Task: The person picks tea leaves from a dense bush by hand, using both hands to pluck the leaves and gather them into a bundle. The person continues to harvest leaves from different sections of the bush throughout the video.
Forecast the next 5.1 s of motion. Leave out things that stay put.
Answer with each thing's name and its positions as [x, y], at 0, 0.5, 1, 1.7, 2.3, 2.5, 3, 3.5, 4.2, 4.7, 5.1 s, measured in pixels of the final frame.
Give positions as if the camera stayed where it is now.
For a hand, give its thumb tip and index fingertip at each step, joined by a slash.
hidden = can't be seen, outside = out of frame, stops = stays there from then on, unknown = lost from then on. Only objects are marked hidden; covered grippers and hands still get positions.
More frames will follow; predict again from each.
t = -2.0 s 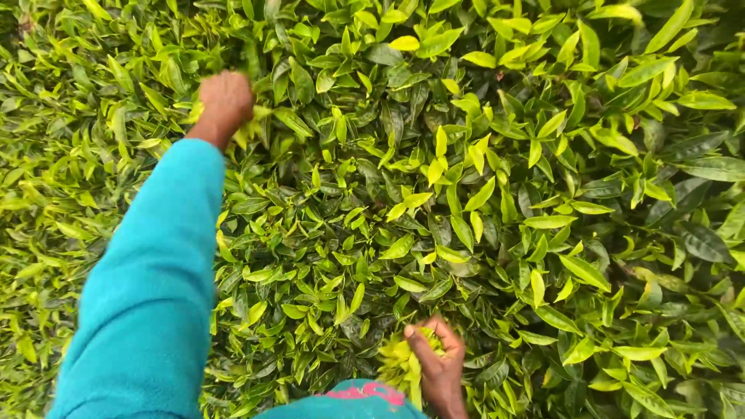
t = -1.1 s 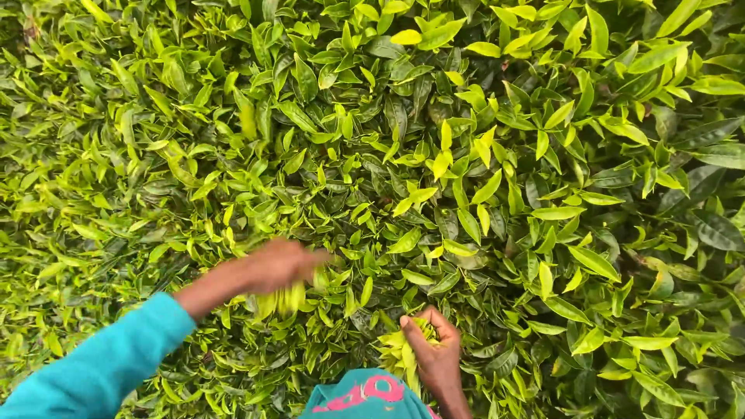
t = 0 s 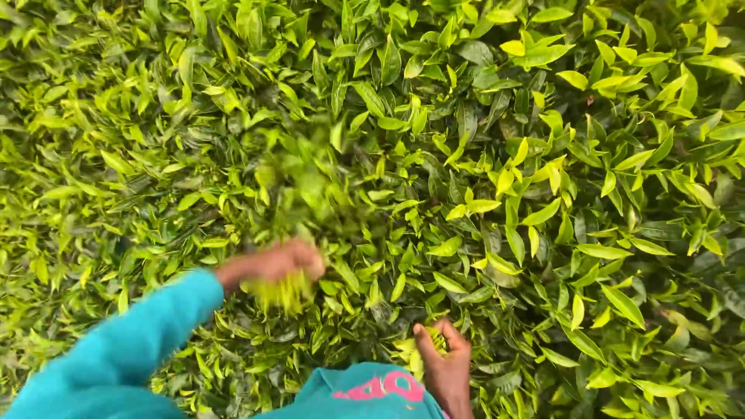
bunch of plucked tea leaves: [281, 287] [250, 266] [339, 313] [442, 207] [443, 186] [486, 201] [487, 226] [469, 253] [533, 187] [551, 193] [595, 248]
bunch of plucked tea leaves: [418, 351] [428, 345] [440, 248] [447, 292] [451, 367] [461, 369] [459, 376] [450, 378] [465, 379] [483, 379] [479, 378]
left hand: [317, 267]/[307, 277] [282, 229]/[286, 240] [360, 258]/[363, 286] [463, 171]/[467, 175] [465, 173]/[457, 175] [494, 154]/[486, 167] [520, 186]/[505, 193] [496, 249]/[490, 244] [561, 151]/[542, 160] [591, 174]/[576, 175] [643, 220]/[617, 231]
right hand: [417, 327]/[429, 346] [426, 312]/[441, 290] [476, 221]/[459, 222] [482, 261]/[460, 258] [488, 325]/[468, 346] [487, 325]/[471, 320] [484, 335]/[467, 331] [482, 334]/[466, 328] [493, 336]/[476, 334] [511, 340]/[496, 338] [508, 339]/[490, 336]

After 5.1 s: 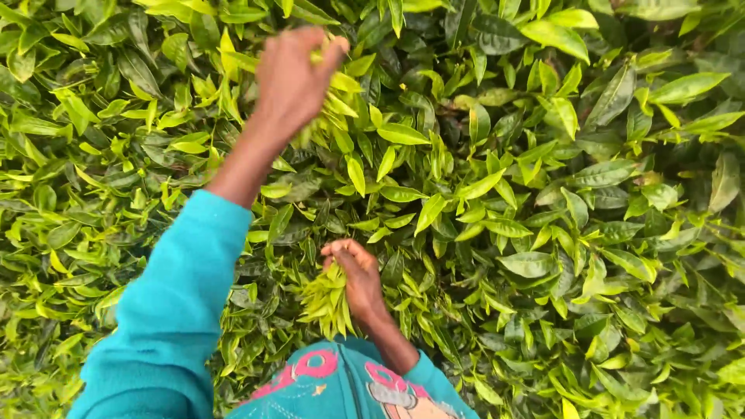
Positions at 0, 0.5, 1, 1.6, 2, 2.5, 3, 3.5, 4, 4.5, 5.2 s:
bunch of plucked tea leaves: [322, 105] [366, 126] [358, 168] [350, 179] [310, 287] [294, 299] [267, 258] [285, 209] [256, 242] [305, 113] [304, 185]
bunch of plucked tea leaves: [328, 299] [327, 301] [339, 302] [357, 290] [375, 265] [342, 221] [341, 185] [335, 201] [309, 154] [365, 290] [442, 256]
left hand: [339, 39]/[320, 72] [378, 66]/[373, 77] [369, 120]/[368, 123] [362, 129]/[365, 132] [298, 238]/[315, 235] [280, 249]/[296, 251] [235, 215]/[240, 201] [277, 182]/[274, 182] [227, 195]/[232, 204] [298, 58]/[297, 77] [264, 134]/[273, 149]
right hand: [337, 245]/[324, 253] [333, 249]/[319, 257] [349, 249]/[337, 256] [380, 247]/[365, 247] [390, 229]/[383, 226] [360, 192]/[352, 198] [348, 147]/[344, 172] [344, 155]/[355, 163] [318, 108]/[311, 124] [366, 257]/[370, 262] [442, 203]/[440, 221]

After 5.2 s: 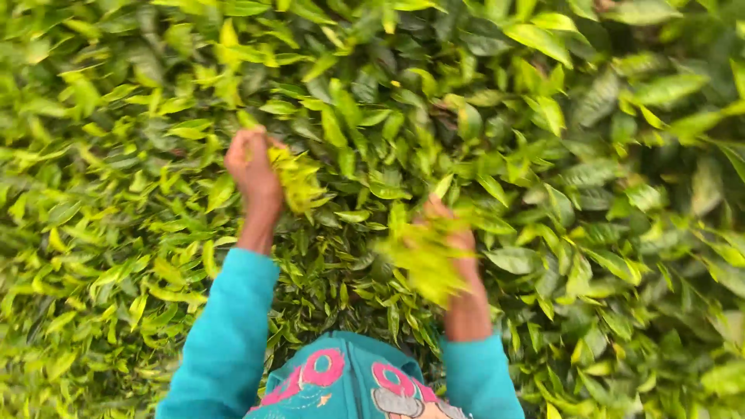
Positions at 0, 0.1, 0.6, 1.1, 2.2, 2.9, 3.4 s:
bunch of plucked tea leaves: [297, 180] [292, 150] [296, 135] [254, 127] hidden hidden [181, 188]
bunch of plucked tea leaves: [427, 255] [442, 303] [410, 311] [390, 307] [332, 221] [357, 182] [368, 261]
left hand: [261, 129]/[268, 144] [249, 105]/[261, 113] [282, 87]/[289, 100] [239, 71]/[239, 89] [219, 151]/[202, 150] [319, 257]/[296, 204] [203, 147]/[213, 145]
right hand: [430, 203]/[426, 221] [456, 209]/[444, 249] [427, 235]/[412, 278] [373, 260]/[355, 250] [312, 167]/[307, 141] [355, 140]/[362, 138] [329, 209]/[322, 192]

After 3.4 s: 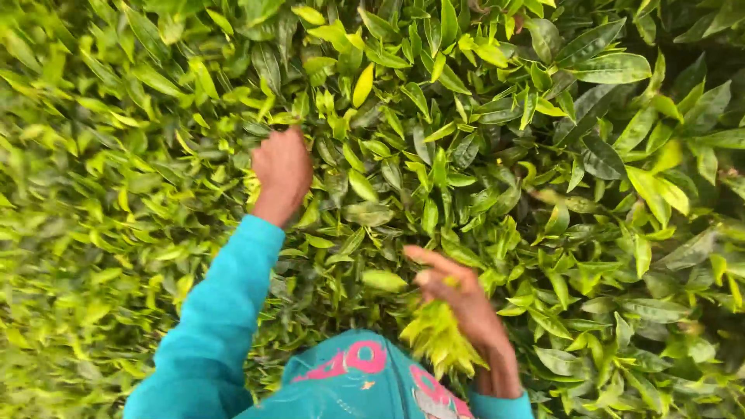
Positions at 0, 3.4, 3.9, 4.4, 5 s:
bunch of plucked tea leaves: [256, 186] hidden hidden [240, 412] outside
bunch of plucked tea leaves: [441, 336] [494, 307] [535, 214] [475, 400] outside
right hand: [418, 277]/[406, 250] [551, 279]/[574, 262] [595, 205]/[603, 216] [524, 400]/[527, 363] outside

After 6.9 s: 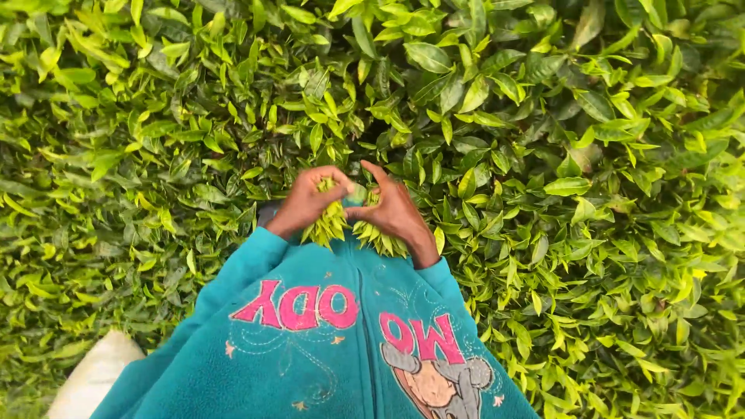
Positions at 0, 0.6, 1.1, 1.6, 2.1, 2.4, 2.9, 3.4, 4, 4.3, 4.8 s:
bunch of plucked tea leaves: [326, 220] [333, 148] [316, 166] [315, 131] [294, 162] [328, 176] [328, 191] [326, 150] [288, 136] [272, 157] [256, 146]
bunch of plucked tea leaves: [378, 232] [369, 231] [373, 232] [381, 235] [371, 238] [372, 236] [368, 236] [373, 241] [373, 240] [369, 242] [365, 241]
left hand: [350, 182]/[350, 177] [321, 120]/[326, 129] [314, 133]/[314, 143] [321, 95]/[304, 97] [291, 126]/[292, 119] [329, 144]/[326, 148] [349, 183]/[351, 178] [316, 106]/[316, 100] [273, 109]/[271, 110] [259, 119]/[266, 121] [242, 121]/[238, 126]
right hand: [342, 221]/[364, 167] [342, 210]/[345, 200] [351, 201]/[354, 191] [359, 203]/[362, 196] [354, 205]/[354, 196] [352, 204]/[352, 196] [347, 209]/[349, 203] [350, 207]/[353, 200] [349, 208]/[353, 199] [349, 210]/[350, 204] [344, 208]/[344, 201]

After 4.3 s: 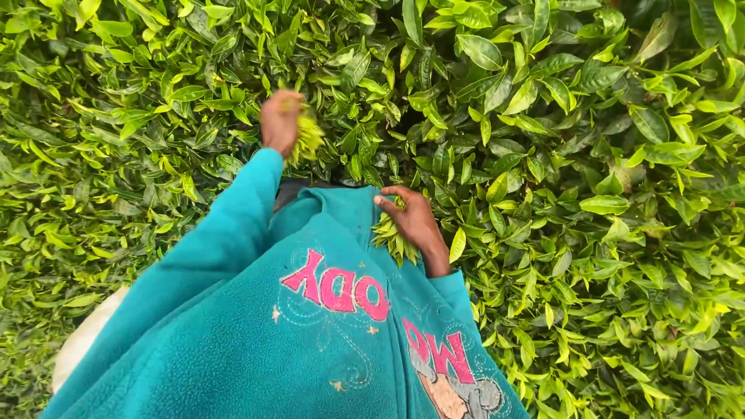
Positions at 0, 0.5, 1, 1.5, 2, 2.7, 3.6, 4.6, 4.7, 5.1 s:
bunch of plucked tea leaves: [304, 135] [285, 121] [282, 172] [261, 176] [240, 182] [246, 164] [371, 188] [436, 171] [430, 157] [496, 139]
bunch of plucked tea leaves: [395, 235] [390, 233] [395, 127] [385, 170] [450, 120] [470, 153] [439, 189] [488, 244] [501, 263] [544, 263]
left hand: [295, 95]/[302, 97] [274, 94]/[269, 98] [265, 135]/[276, 144] [270, 128]/[272, 145] [247, 144]/[254, 156] [272, 122]/[285, 131] [395, 152]/[386, 168] [487, 162]/[456, 147] [481, 148]/[452, 138] [550, 144]/[517, 137]
right hand: [379, 201]/[379, 194] [373, 198]/[373, 190] [420, 95]/[434, 87] [417, 132]/[397, 143] [485, 113]/[503, 111] [546, 150]/[506, 138] [469, 173]/[482, 162] [523, 251]/[523, 235] [535, 263]/[530, 253] [593, 272]/[562, 255]

